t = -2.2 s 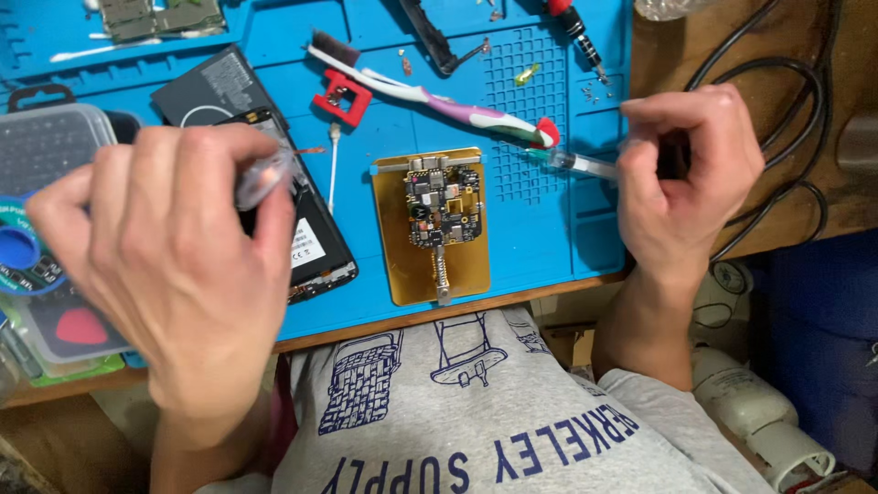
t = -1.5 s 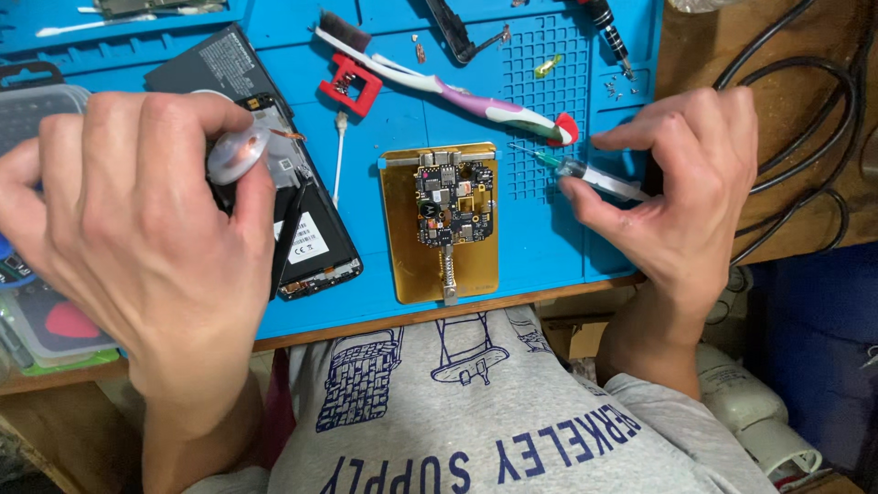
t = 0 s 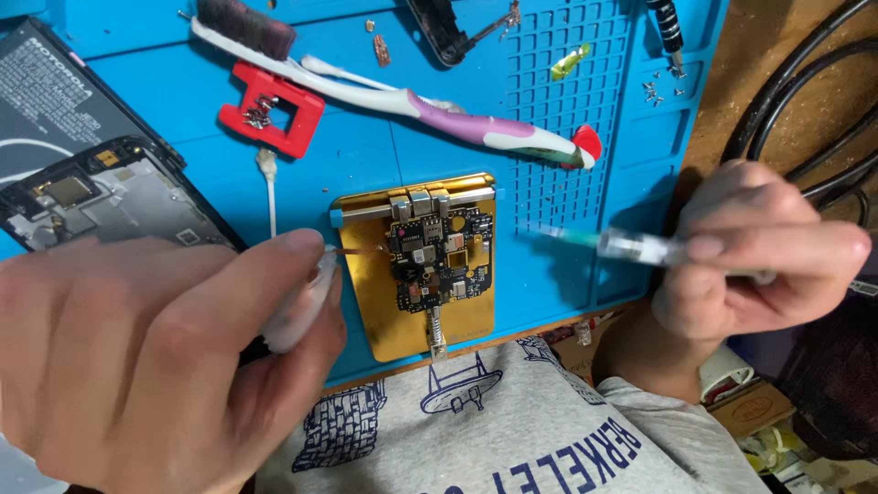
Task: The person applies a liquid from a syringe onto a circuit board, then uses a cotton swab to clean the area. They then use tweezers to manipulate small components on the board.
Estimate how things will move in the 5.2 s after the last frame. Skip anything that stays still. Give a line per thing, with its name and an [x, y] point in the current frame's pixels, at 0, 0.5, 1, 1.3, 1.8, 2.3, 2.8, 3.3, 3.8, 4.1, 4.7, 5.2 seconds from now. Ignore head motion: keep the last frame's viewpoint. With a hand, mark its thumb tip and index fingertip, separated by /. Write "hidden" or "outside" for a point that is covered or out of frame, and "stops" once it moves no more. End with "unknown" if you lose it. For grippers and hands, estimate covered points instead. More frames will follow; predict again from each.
clear syringe with teal needle hub: [656, 250] [625, 233] [612, 230] [642, 239] [662, 184] stops
white spool of copper desoldering wick: [302, 302] [198, 226] [82, 176] [131, 192] [130, 205] stops
black curved tweezers: [216, 306] [216, 306] [216, 306] [216, 306] [216, 306] [216, 306] [216, 306] [212, 296] [322, 462] [411, 485] [564, 337] [830, 374]
green and white flux tube: hidden hidden hidden hidden [41, 412] [41, 412] [41, 412] [41, 412] [41, 412] [41, 412] [41, 412] outside
small green cap: hidden hidden hidden hidden [36, 283] [36, 283] [36, 283] [36, 283] [36, 283] [36, 283] [36, 283] [85, 405]
left hand: [310, 272]/[305, 242] [113, 216]/[142, 196] outside [58, 303]/outside unknown
right hand: [693, 246]/[724, 250] [684, 201]/[680, 195] [579, 280]/[632, 234] [596, 255]/[652, 234] [632, 244]/[650, 246] [592, 334]/[611, 302] [584, 315]/[603, 295] [605, 324]/[615, 292] [548, 404]/[565, 374] outside/[453, 489] [523, 400]/[563, 388] [789, 441]/[752, 380]

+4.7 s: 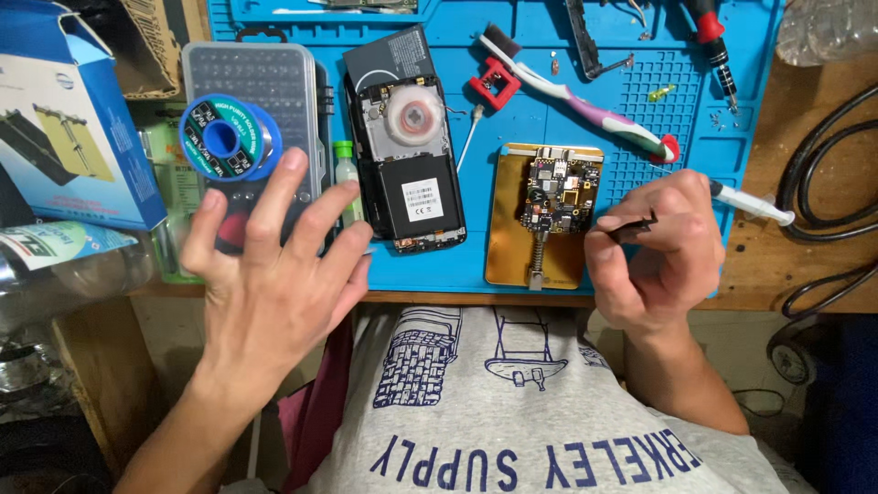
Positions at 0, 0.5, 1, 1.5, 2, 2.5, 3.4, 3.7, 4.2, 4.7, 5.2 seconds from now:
black curved tweezers: [634, 226] [802, 225] [674, 289] [663, 266] [684, 274] [702, 261] [665, 268] [650, 259] [641, 262] [657, 259] [654, 260]
green and white flux tube: [348, 189] [368, 245] [602, 293] [596, 285] [590, 279] [569, 260] [576, 235] [577, 235] [577, 233] [543, 225] [526, 223]
small green cap: [343, 148] [366, 186] [639, 273] [629, 260] [639, 263] [655, 238] [626, 204] stops
left hand: [361, 240]/[352, 238] [376, 299]/[360, 307] [537, 325]/[551, 322] [536, 313]/[549, 304] [523, 296]/[526, 284] [505, 272]/[497, 260] [519, 254]/[508, 239] [519, 254]/[510, 237] [519, 250]/[512, 237] [487, 251]/[477, 228] [472, 279]/[469, 244]
right hand: [605, 231]/[631, 242] [765, 217]/[751, 211] [637, 285]/[623, 254] [639, 264]/[614, 255] [647, 270]/[631, 246] [652, 248]/[667, 221] [699, 262]/[679, 235] [683, 252]/[673, 226] [669, 251]/[661, 229] [687, 243]/[670, 225] [675, 242]/[659, 224]

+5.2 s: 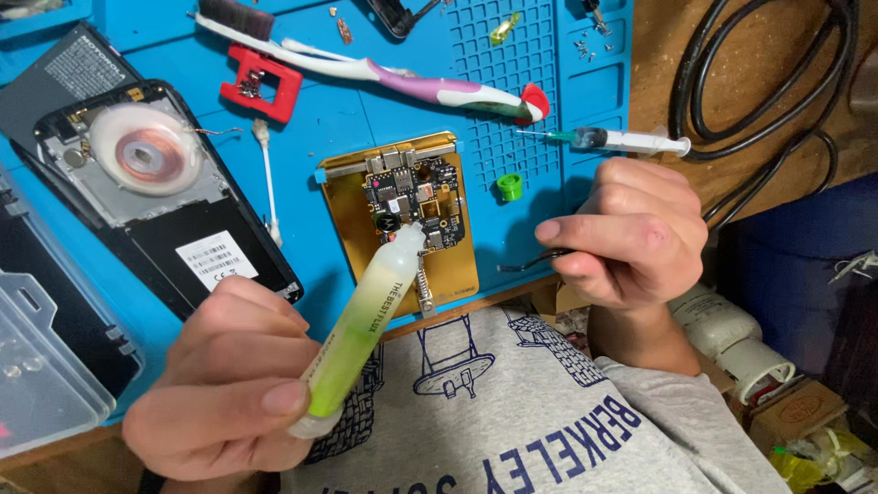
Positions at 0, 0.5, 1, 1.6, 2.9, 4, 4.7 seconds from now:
black curved tweezers: [554, 252] [515, 198] [504, 193] [502, 193] [507, 193] [505, 202] [558, 197]
green and white flux tube: [364, 322] [355, 309] [367, 312] [366, 318] [366, 324] [364, 330] [335, 330]
left hand: [317, 419]/[291, 386] [278, 402]/[278, 380] [302, 399]/[320, 374] [306, 403]/[324, 381] [295, 406]/[328, 390] [293, 413]/[331, 399] [293, 442]/[257, 418]
right hand: [565, 266]/[547, 227] [520, 205]/[527, 187] [511, 198]/[518, 180] [511, 192]/[518, 179] [514, 195]/[530, 179] [509, 209]/[525, 187] [574, 215]/[552, 175]

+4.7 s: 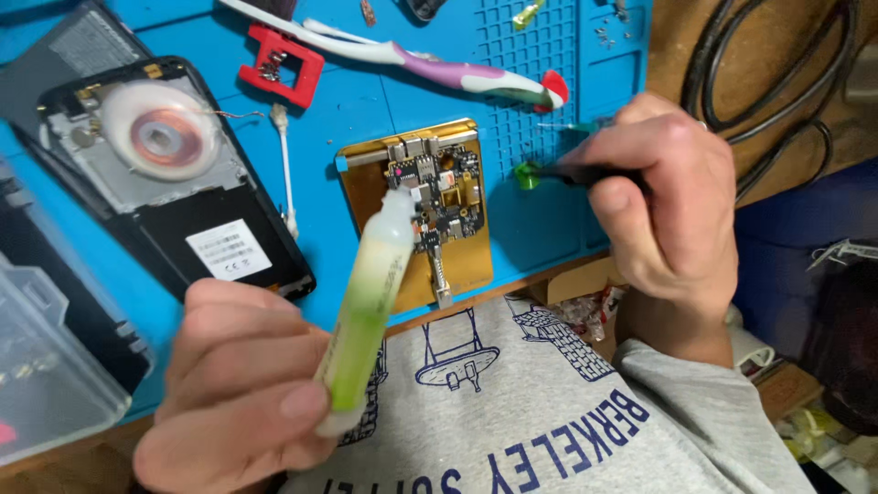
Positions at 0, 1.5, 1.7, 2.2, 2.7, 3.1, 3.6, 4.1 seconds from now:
black curved tweezers: [587, 174] [745, 112] [712, 106] [686, 118] [733, 223] [680, 267] [624, 274] [630, 272]
green and white flux tube: [368, 310] [476, 299] [470, 294] [463, 311] [459, 370] [438, 343] [409, 335] [447, 364]
gold holder with clamped circuit board: [417, 217] [417, 217] [417, 217] [417, 217] [417, 217] [421, 217] [431, 226] [440, 218]
opened phone frame with white label: [181, 199] [181, 199] [181, 199] [181, 199] [172, 191] [162, 179] stops
left hand: [331, 424]/[294, 400] [431, 350]/[423, 323] [417, 347]/[416, 320] [416, 357]/[412, 339] [393, 416]/[384, 399] [363, 425]/[363, 362] [328, 410]/[334, 360] [352, 433]/[369, 379]
right hand: [608, 190]/[577, 153] [828, 140]/[790, 111] [743, 95]/[769, 108] [718, 143]/[753, 118] [768, 238]/[767, 209] [726, 264]/[692, 252] [659, 270]/[646, 261] [666, 276]/[649, 256]

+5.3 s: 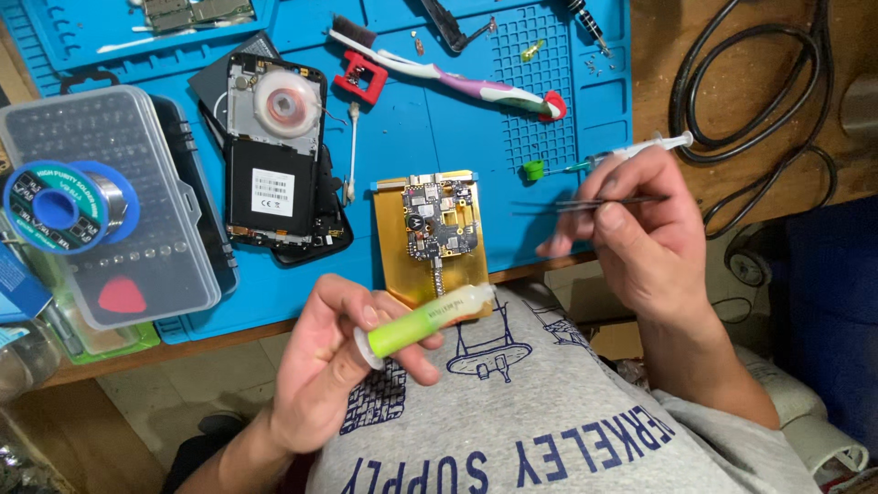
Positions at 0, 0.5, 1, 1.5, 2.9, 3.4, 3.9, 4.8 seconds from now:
black curved tweezers: [593, 204] [565, 190] [546, 202] [533, 219] [516, 214] [510, 217] [506, 217] [516, 222]
green and white flux tube: [427, 320] [455, 354] [405, 329] [369, 223] [372, 228] [372, 231] stops
left hand: [365, 341]/[371, 332] [397, 363]/[401, 361] [345, 347]/[359, 343] [351, 281]/[335, 260] [366, 293]/[333, 268] [369, 301]/[337, 269] [378, 298]/[344, 262] [374, 303]/[337, 273]
right hand: [605, 213]/[611, 203] [576, 190]/[590, 178] [557, 205]/[577, 194] [552, 216]/[547, 221] [525, 220]/[531, 216] [520, 226]/[526, 217] [514, 221]/[527, 224] [523, 231]/[533, 221]

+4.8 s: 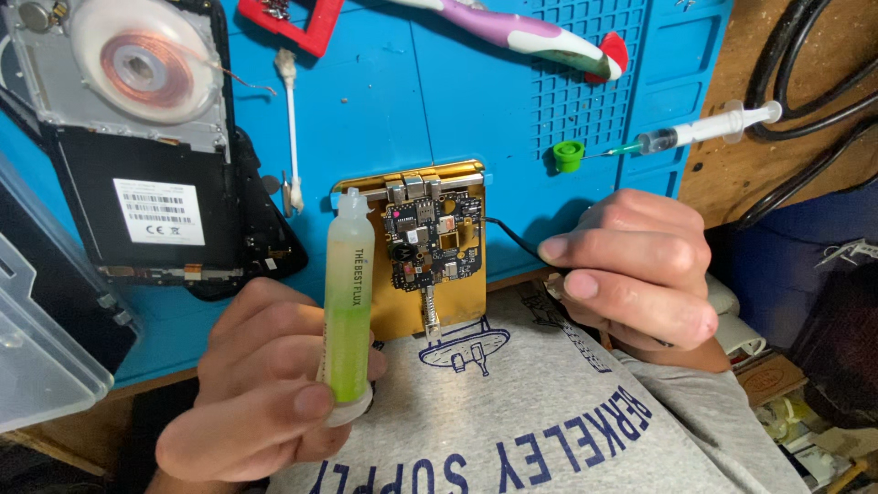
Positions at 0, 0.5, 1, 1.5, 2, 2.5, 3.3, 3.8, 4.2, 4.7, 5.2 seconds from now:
black curved tweezers: [554, 266] [552, 267] [679, 254] [630, 176] [614, 208] [665, 428] [667, 407] [650, 391] [628, 376] [631, 338] [670, 223]
green and white flux tube: [348, 302] [346, 304] [344, 312] [362, 338] [375, 367] [391, 486] [391, 460] [393, 450] [383, 453] [413, 429] [262, 328]
small green cap: [568, 155] [568, 155] [568, 155] [568, 155] [570, 188] [507, 384] [508, 357] [504, 356] [500, 347] [522, 323] [265, 151]
left hand: [362, 413]/[301, 389] [353, 426]/[289, 399] [330, 402]/[294, 408] [341, 481]/[339, 417] [354, 441]/[343, 463] outside outside outside outside outside/[396, 474] [320, 387]/[291, 439]
right hand: [562, 277]/[583, 275] [559, 275]/[574, 275] [687, 260]/[735, 268] [568, 181]/[589, 143] [582, 219]/[595, 188] [526, 486]/[518, 398] [527, 432]/[528, 372] [516, 420]/[524, 356] [498, 392]/[520, 331] [504, 361]/[518, 290] [653, 269]/[664, 148]

